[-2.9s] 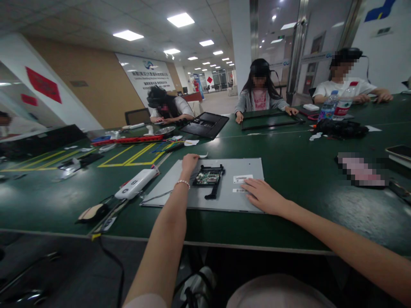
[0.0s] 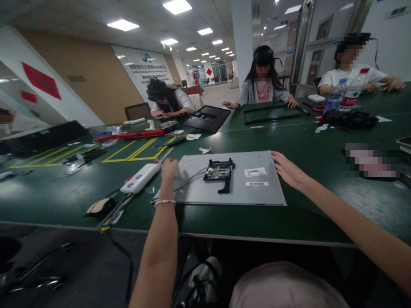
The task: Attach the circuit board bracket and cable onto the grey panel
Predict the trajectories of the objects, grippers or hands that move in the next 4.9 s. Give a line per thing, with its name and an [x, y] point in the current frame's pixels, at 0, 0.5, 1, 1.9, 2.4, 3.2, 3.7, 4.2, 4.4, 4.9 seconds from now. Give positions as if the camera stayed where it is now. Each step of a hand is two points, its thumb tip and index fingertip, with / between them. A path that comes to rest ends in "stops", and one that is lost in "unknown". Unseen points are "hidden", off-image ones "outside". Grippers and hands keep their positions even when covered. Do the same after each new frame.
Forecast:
grey metal panel: [223, 178] [234, 178] [242, 179] [261, 180] [266, 180] stops
black bracket with circuit board: [219, 172] [219, 172] [219, 172] [219, 172] [219, 172] [219, 172] [219, 172] [219, 172] [219, 172] [268, 174]
right hand: [272, 156]/[270, 150] [285, 146]/[286, 145] [291, 145]/[290, 143] [304, 146]/[308, 142] [308, 147]/[313, 143] [306, 150]/[312, 144] [306, 151]/[311, 145] [305, 154]/[308, 146] [289, 161]/[285, 147] [277, 185]/[267, 157]

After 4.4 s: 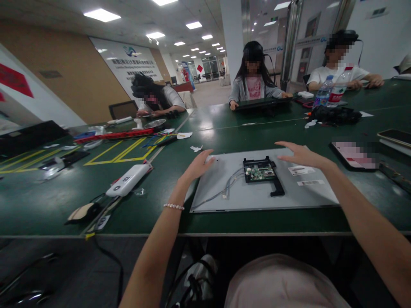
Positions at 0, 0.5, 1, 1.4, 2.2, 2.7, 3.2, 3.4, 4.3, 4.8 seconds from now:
small white tape strip: [198, 150] [198, 150] [198, 150] [198, 150] [199, 146] [199, 144] [230, 139] [255, 149] [258, 160] [258, 159]
left hand: [214, 159]/[215, 151] [223, 170]/[222, 159] [222, 173]/[222, 159] [221, 175]/[221, 160] [197, 151]/[199, 149] [196, 146]/[198, 146] [228, 143]/[231, 142] [249, 151]/[252, 152] [257, 161]/[259, 162] [254, 156]/[257, 157]
right hand: [280, 158]/[276, 144] [270, 181]/[259, 154] [272, 182]/[261, 156] [270, 173]/[262, 153] [271, 163]/[267, 155] [271, 162]/[265, 154] [273, 164]/[268, 155] stops

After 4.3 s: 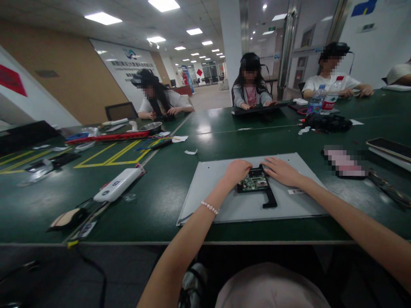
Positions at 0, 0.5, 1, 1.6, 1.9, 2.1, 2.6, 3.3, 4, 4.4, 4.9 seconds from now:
small white tape strip: [191, 152] [191, 152] [191, 152] [192, 151] [202, 147] [207, 153] [219, 185] [221, 189] [220, 192] stops
left hand: [249, 168]/[252, 170] [246, 163]/[249, 164] [207, 160]/[202, 157] [204, 156]/[202, 150] [205, 154]/[205, 147] [209, 161]/[210, 153] [226, 208]/[231, 194] [218, 195]/[222, 192] [226, 197]/[225, 195] [228, 200]/[227, 193] [227, 200]/[225, 195]

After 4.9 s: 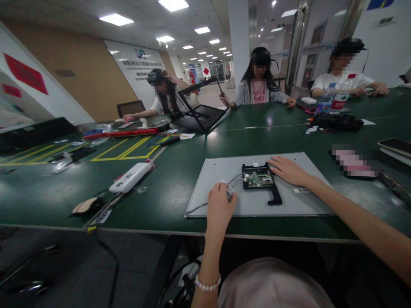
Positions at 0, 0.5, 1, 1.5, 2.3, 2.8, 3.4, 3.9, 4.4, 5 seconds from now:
grey metal panel: [259, 183] [259, 183] [259, 183] [259, 183] [259, 183] [259, 183] [256, 184] [247, 184] [240, 185] [232, 186]
small white tape strip: [227, 187] [226, 186] [226, 186] [226, 186] [227, 187] [191, 192] stops
left hand: [233, 194]/[231, 189] [233, 194]/[232, 190] [233, 195]/[231, 187] [232, 195]/[233, 188] [232, 192]/[229, 183] [230, 191]/[228, 181] [228, 192]/[229, 182] [230, 192]/[230, 182] [232, 193]/[232, 181] [240, 196]/[241, 185]
right hand: [272, 170]/[267, 161] [271, 170]/[267, 161] [272, 170]/[267, 162] [272, 170]/[267, 161] [273, 167]/[270, 157] [308, 158]/[307, 158] [307, 164]/[313, 169] [297, 163]/[299, 164] [291, 167]/[287, 160] [283, 175]/[278, 167]

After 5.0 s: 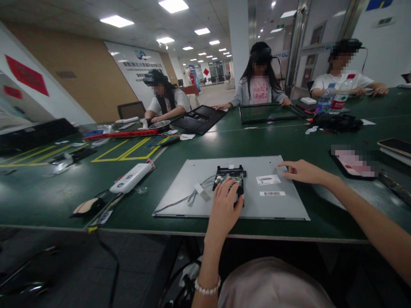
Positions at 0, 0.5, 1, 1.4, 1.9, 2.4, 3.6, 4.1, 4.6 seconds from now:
grey metal panel: [232, 187] [227, 187] [224, 188] [223, 188] [218, 186] [215, 185] stops
black bracket with circuit board: [229, 180] [229, 180] [229, 180] [229, 180] [213, 178] [209, 176] [196, 165] stops
small white tape strip: [202, 192] [202, 192] [202, 192] [202, 192] [202, 192] [202, 192] [202, 192] [169, 172] [190, 149]
left hand: [240, 196]/[242, 185] [244, 199]/[245, 188] [244, 198]/[242, 184] [238, 197]/[240, 189] [232, 196]/[234, 189] [228, 194]/[230, 186] [205, 167]/[199, 166] [166, 174]/[167, 176] [189, 152]/[188, 154]
right hand: [283, 175]/[278, 167] [279, 179]/[272, 171] [276, 181]/[269, 175] [276, 182]/[269, 175] [274, 184]/[264, 175] [266, 198]/[253, 185] [264, 198]/[252, 183] stops

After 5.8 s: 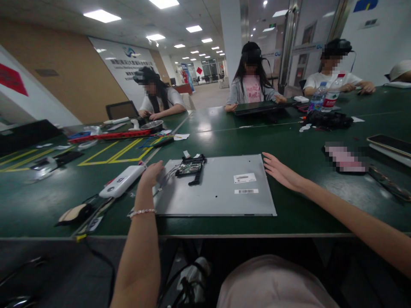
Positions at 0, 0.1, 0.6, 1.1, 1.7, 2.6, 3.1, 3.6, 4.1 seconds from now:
grey metal panel: [211, 184] [212, 184] [224, 185] [239, 185] [258, 183] stops
black bracket with circuit board: [191, 167] [191, 167] [191, 167] [191, 167] [191, 167] [191, 167] [232, 162] [236, 166] [251, 172]
left hand: [162, 162]/[163, 164] [162, 162]/[165, 165] [152, 162]/[164, 166] [170, 159]/[180, 164] [208, 161]/[207, 162] unknown
right hand: [268, 161]/[263, 152] [268, 159]/[264, 151] [280, 148]/[275, 148] [291, 143]/[287, 143] [300, 141]/[301, 141] [296, 147]/[296, 143] [292, 150]/[293, 143] [285, 158]/[288, 144] [281, 160]/[283, 146]

